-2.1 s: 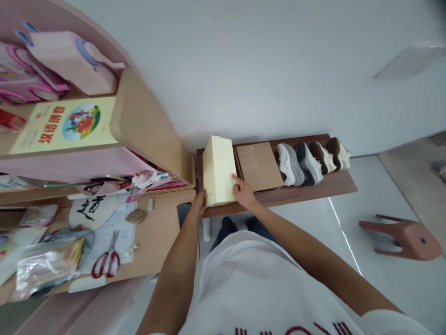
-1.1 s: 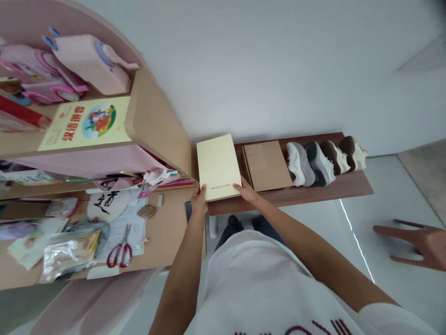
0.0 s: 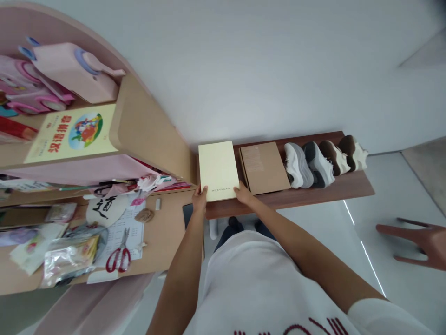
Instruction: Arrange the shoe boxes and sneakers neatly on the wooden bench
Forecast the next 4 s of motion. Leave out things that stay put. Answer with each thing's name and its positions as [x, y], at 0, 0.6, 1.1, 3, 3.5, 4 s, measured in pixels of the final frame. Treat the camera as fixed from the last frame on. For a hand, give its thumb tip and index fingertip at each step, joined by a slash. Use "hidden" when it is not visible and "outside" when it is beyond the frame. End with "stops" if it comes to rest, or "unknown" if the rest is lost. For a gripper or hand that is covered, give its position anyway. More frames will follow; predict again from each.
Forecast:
brown cardboard shoe box: [264, 167] [264, 167] [263, 167] [270, 157] [270, 157] [263, 152]
left hand: [206, 186]/[203, 183] [249, 182]/[244, 175] [248, 180]/[246, 178] unknown

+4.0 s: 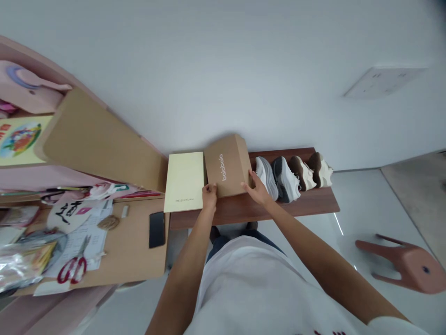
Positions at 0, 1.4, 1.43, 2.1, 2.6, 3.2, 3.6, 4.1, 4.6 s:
white sneaker with grey sole: [267, 177] [267, 177] [267, 177] [264, 178] [264, 175] [259, 169] [254, 168] stops
white sneaker with grey sole: [287, 179] [287, 179] [287, 179] [284, 179] [284, 176] [280, 167] stops
left hand: [214, 184]/[212, 185] [221, 190]/[208, 187] [222, 190]/[210, 187] [265, 198]/[259, 188] [264, 194]/[262, 189] [266, 187]/[266, 184] [262, 186]/[261, 184] [264, 186]/[262, 181] [310, 193]/[314, 186]
right hand: [241, 184]/[248, 170] [238, 187]/[241, 177] [240, 187]/[242, 178] [295, 191]/[293, 186] [291, 194]/[291, 192] [283, 186]/[282, 183] [279, 183]/[276, 183] [276, 185]/[276, 183] [329, 181]/[327, 177]

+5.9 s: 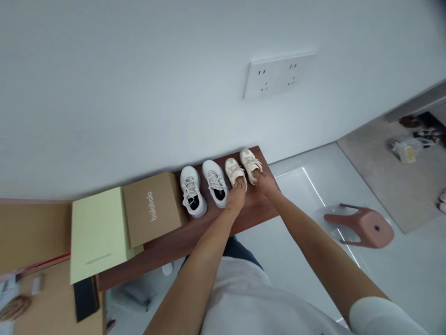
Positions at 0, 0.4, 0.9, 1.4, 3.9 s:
pale yellow shoe box: [102, 233] [102, 233] [102, 233] [102, 233] [37, 273]
small cream sneaker with brown sole: [236, 173] [236, 172] [234, 172] [234, 172] [225, 184]
small cream sneaker with brown sole: [251, 165] [250, 167] [250, 167] [250, 168] [239, 181]
left hand: [240, 191]/[244, 185] [241, 189]/[243, 185] [239, 190]/[242, 185] [244, 191]/[246, 184] [75, 294]/[30, 297]

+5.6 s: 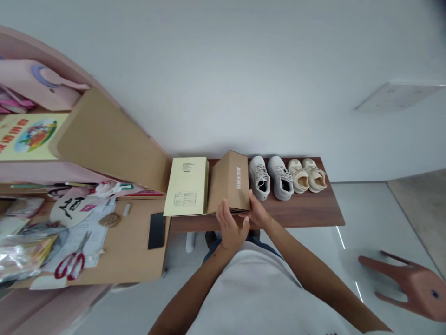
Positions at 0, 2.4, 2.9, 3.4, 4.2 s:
small cream sneaker with brown sole: [298, 175] [309, 169] [309, 177] [311, 183] [311, 183]
small cream sneaker with brown sole: [314, 175] [329, 173] [329, 178] [329, 183] [329, 183]
left hand: [247, 218]/[227, 200] [311, 183]/[308, 181] [307, 193]/[307, 191] [302, 211]/[302, 208] [193, 229]/[196, 221]
right hand: [243, 195]/[235, 197] [334, 183]/[331, 186] [333, 187]/[327, 188] [345, 201]/[340, 199] [236, 213]/[228, 201]

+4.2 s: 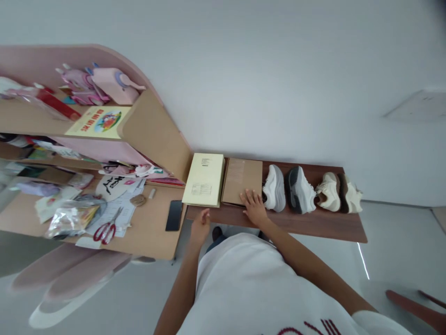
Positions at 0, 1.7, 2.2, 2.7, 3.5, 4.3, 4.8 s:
pale yellow shoe box: [204, 180] [205, 179] [206, 177] [200, 173] [203, 177] [209, 176] [214, 177]
left hand: [207, 217]/[210, 211] [185, 192]/[193, 192] [186, 190]/[189, 189] [192, 195]/[178, 185] [206, 204]/[191, 191] [188, 193]/[198, 191] [198, 197]/[200, 193]
right hand: [248, 210]/[241, 198] [215, 203]/[215, 201] [215, 203]/[213, 199] [207, 200]/[208, 192] [206, 192]/[210, 187] [192, 199]/[221, 188] [197, 199]/[226, 188]

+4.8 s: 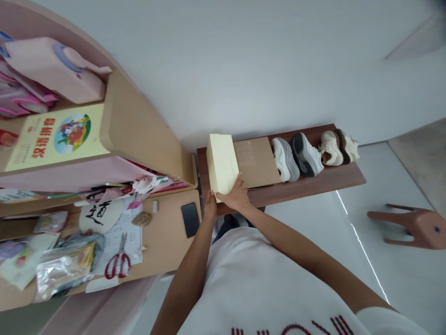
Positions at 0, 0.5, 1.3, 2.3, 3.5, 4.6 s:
pale yellow shoe box: [223, 167] [213, 169] [214, 169] [214, 169] [219, 167] [219, 167]
brown cardboard shoe box: [256, 163] [256, 163] [256, 163] [256, 163] [260, 159] [262, 149]
left hand: [213, 192]/[212, 188] [198, 197]/[205, 195] [201, 192]/[201, 192] [207, 195]/[199, 190] [254, 175]/[245, 171] [258, 168]/[251, 163]

